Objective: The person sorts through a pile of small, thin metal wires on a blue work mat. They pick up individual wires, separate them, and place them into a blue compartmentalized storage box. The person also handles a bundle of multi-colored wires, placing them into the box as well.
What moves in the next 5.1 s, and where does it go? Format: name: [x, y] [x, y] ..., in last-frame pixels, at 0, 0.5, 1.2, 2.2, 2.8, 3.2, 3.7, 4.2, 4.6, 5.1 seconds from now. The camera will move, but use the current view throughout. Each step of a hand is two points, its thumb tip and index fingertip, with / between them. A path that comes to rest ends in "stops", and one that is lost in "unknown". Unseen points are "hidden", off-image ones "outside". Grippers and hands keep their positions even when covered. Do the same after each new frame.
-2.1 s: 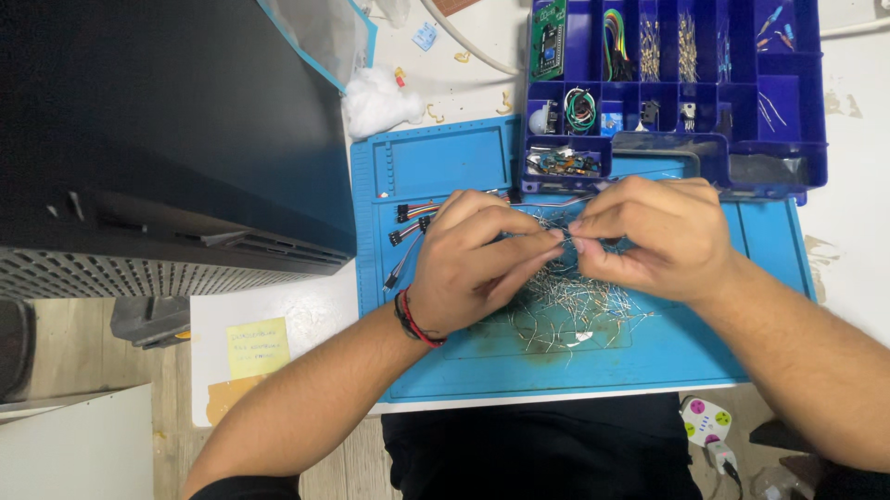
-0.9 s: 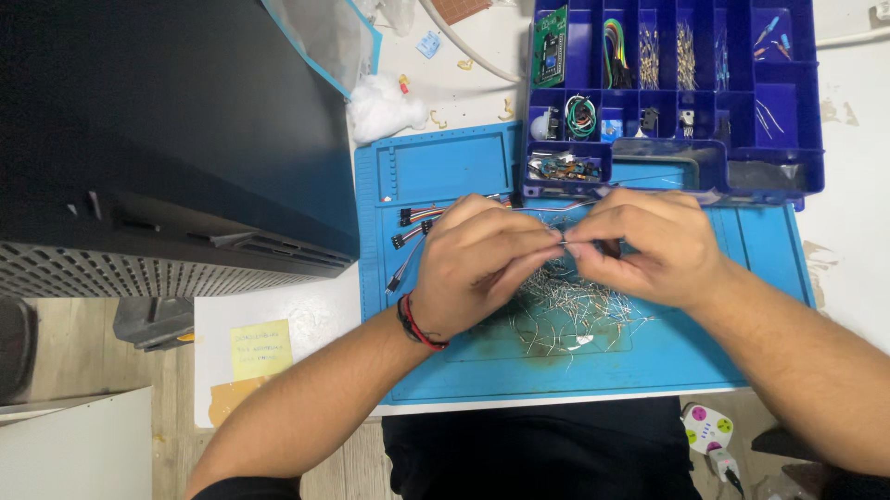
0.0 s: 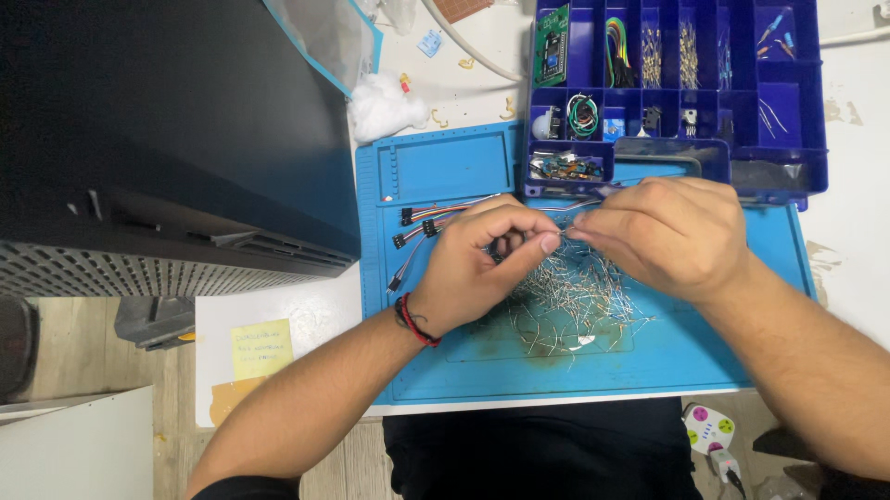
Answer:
left hand: [553, 241]/[556, 241] [557, 249]/[558, 249] [556, 245]/[556, 245] [547, 241]/[558, 232] [552, 244]/[557, 245] [552, 236]/[556, 239] [552, 235]/[555, 219] [556, 241]/[556, 231] [556, 243]/[556, 235] [559, 251]/[562, 243]
right hand: [572, 229]/[585, 218] [578, 239]/[573, 227] [575, 245]/[571, 233] [572, 228]/[567, 234] [587, 227]/[578, 226] [559, 273]/[567, 193] [560, 250]/[568, 246] [560, 247]/[572, 245] [559, 250]/[567, 242] [574, 238]/[563, 231]

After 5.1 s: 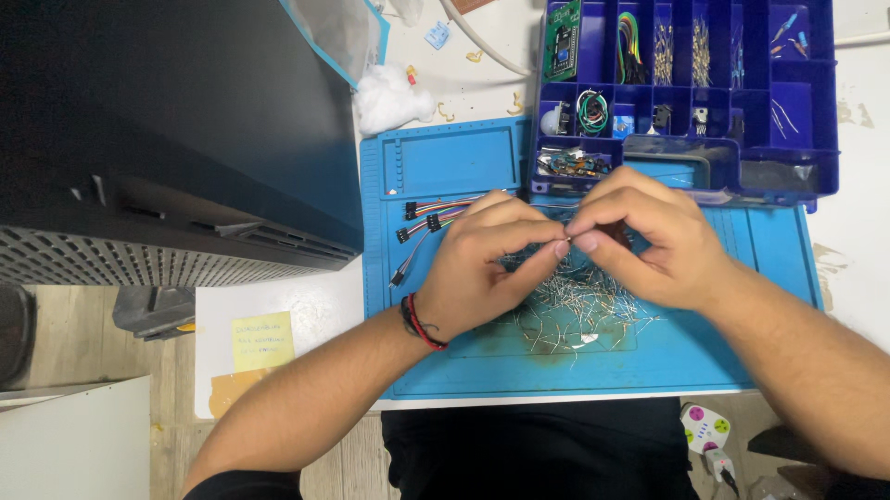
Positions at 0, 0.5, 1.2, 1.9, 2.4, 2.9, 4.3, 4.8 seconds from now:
thin metal wire (resistor): [569, 239] [569, 235] [571, 237] [751, 33] hidden hidden hidden hidden
left hand: [566, 248]/[570, 240] [558, 244]/[568, 233] [561, 244]/[571, 235] [564, 237]/[568, 215] [539, 253]/[562, 231] [537, 257]/[531, 247] [568, 251]/[575, 226] [562, 245]/[560, 242]
right hand: [582, 235]/[571, 227] [576, 228]/[571, 230] [577, 228]/[575, 233] [763, 44]/[772, 32] [730, 74]/[729, 44] [630, 169]/[637, 179] [578, 244]/[590, 239] [579, 248]/[584, 237]

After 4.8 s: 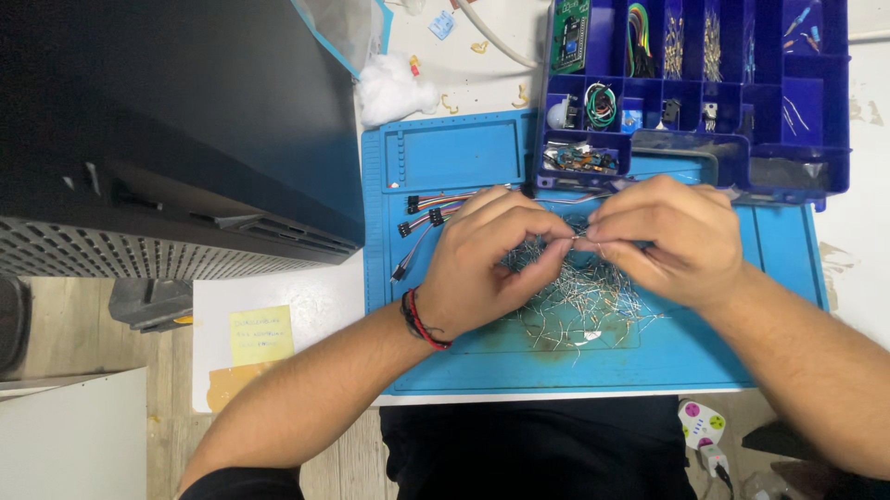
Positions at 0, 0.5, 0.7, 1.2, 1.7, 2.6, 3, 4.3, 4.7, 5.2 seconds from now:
left hand: [569, 241]/[568, 237] [563, 242]/[571, 237] [573, 250]/[575, 237] [560, 232]/[569, 234] [553, 227]/[561, 226] [563, 237]/[573, 231] stops
right hand: [586, 243]/[592, 232] [592, 233]/[589, 235] [591, 231]/[590, 232] [594, 229]/[586, 231] [602, 221]/[614, 191] [585, 231]/[589, 225] [589, 227]/[596, 224] [573, 233]/[590, 236] [579, 234]/[583, 222] [573, 240]/[574, 241]

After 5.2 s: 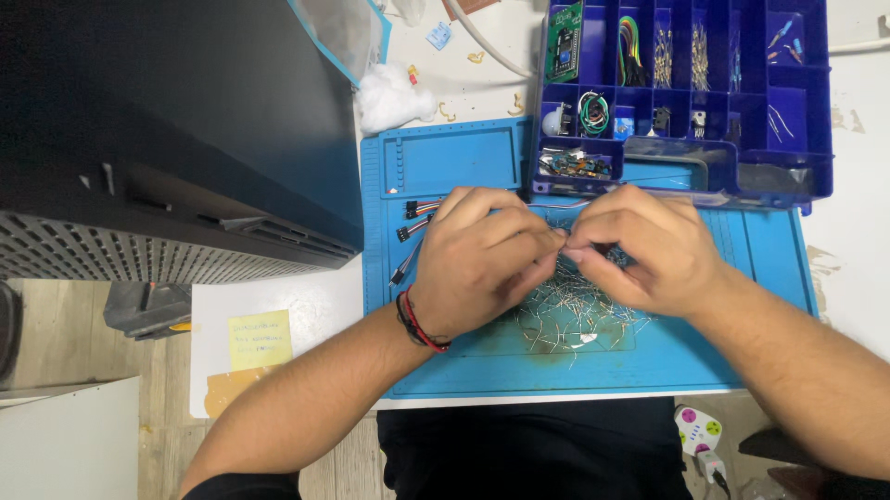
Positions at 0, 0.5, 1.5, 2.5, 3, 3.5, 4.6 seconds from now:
thin metal wire (resistor): [565, 243] [569, 238] [733, 44] hidden hidden hidden hidden
thin metal wire (resistor): hidden hidden hidden hidden hidden [567, 227] [576, 243]
left hand: [557, 242]/[553, 247] [553, 237]/[558, 234] [563, 228]/[562, 217] [538, 266]/[564, 236] [544, 239]/[538, 240] [550, 226]/[554, 224] [566, 249]/[564, 244]
right hand: [568, 243]/[568, 244] [574, 234]/[575, 237] [756, 60]/[755, 69] [642, 165]/[636, 164] [565, 275]/[574, 243] [573, 236]/[583, 230] [580, 239]/[592, 237]

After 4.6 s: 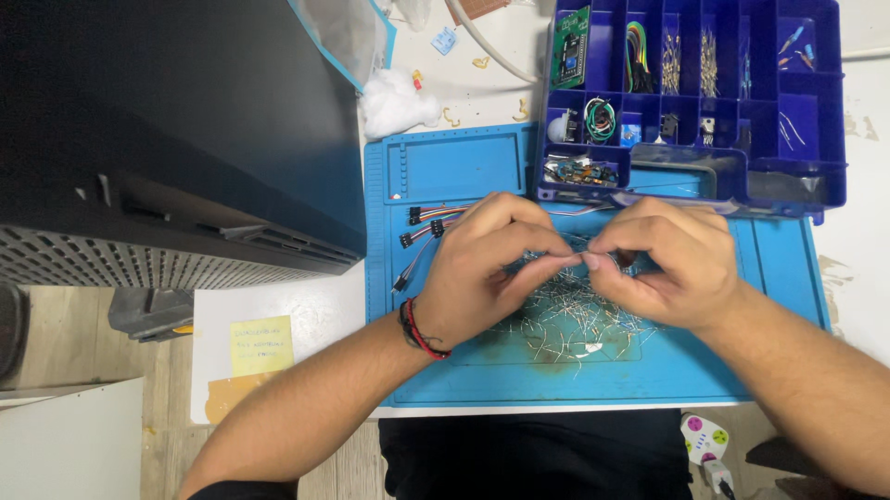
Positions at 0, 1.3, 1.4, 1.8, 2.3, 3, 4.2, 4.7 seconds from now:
thin metal wire (resistor): [581, 254] [588, 261] [590, 255] [587, 255] [585, 254] [578, 250] [752, 53] [740, 43]
left hand: [571, 260]/[569, 255] [584, 273]/[591, 245] [578, 266]/[589, 257] [583, 273]/[593, 251] [577, 271]/[582, 260] [552, 248]/[561, 244] [569, 249]/[559, 186] [582, 261]/[585, 240]
right hand: [585, 249]/[598, 248] [586, 263]/[592, 260] [590, 260]/[596, 257] [587, 255]/[590, 253] [584, 253]/[594, 251] [591, 249]/[599, 248] [777, 69]/[786, 85] [753, 53]/[757, 59]

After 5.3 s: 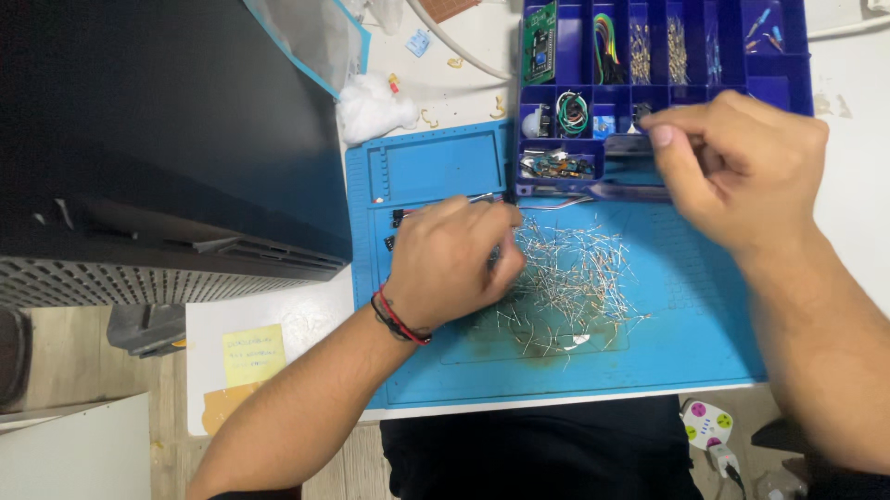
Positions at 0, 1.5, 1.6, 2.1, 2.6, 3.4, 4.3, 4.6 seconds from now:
multi-colored jumper wire bundle: [412, 214] [491, 182] [520, 206] [564, 209] [558, 242] [559, 267] [560, 287] [636, 191]
left hand: [503, 236]/[509, 229] [483, 194]/[476, 187] [497, 214]/[507, 213] [531, 243]/[543, 226] [557, 272]/[551, 267] [548, 268]/[570, 215] [552, 312]/[571, 278] [529, 231]/[544, 208]
right hand: [663, 121]/[648, 126] [560, 239]/[571, 190] [554, 243]/[569, 176] [598, 191]/[607, 175] [575, 256]/[544, 220] [557, 272]/[541, 255] [558, 284]/[537, 277] [623, 191]/[607, 181]

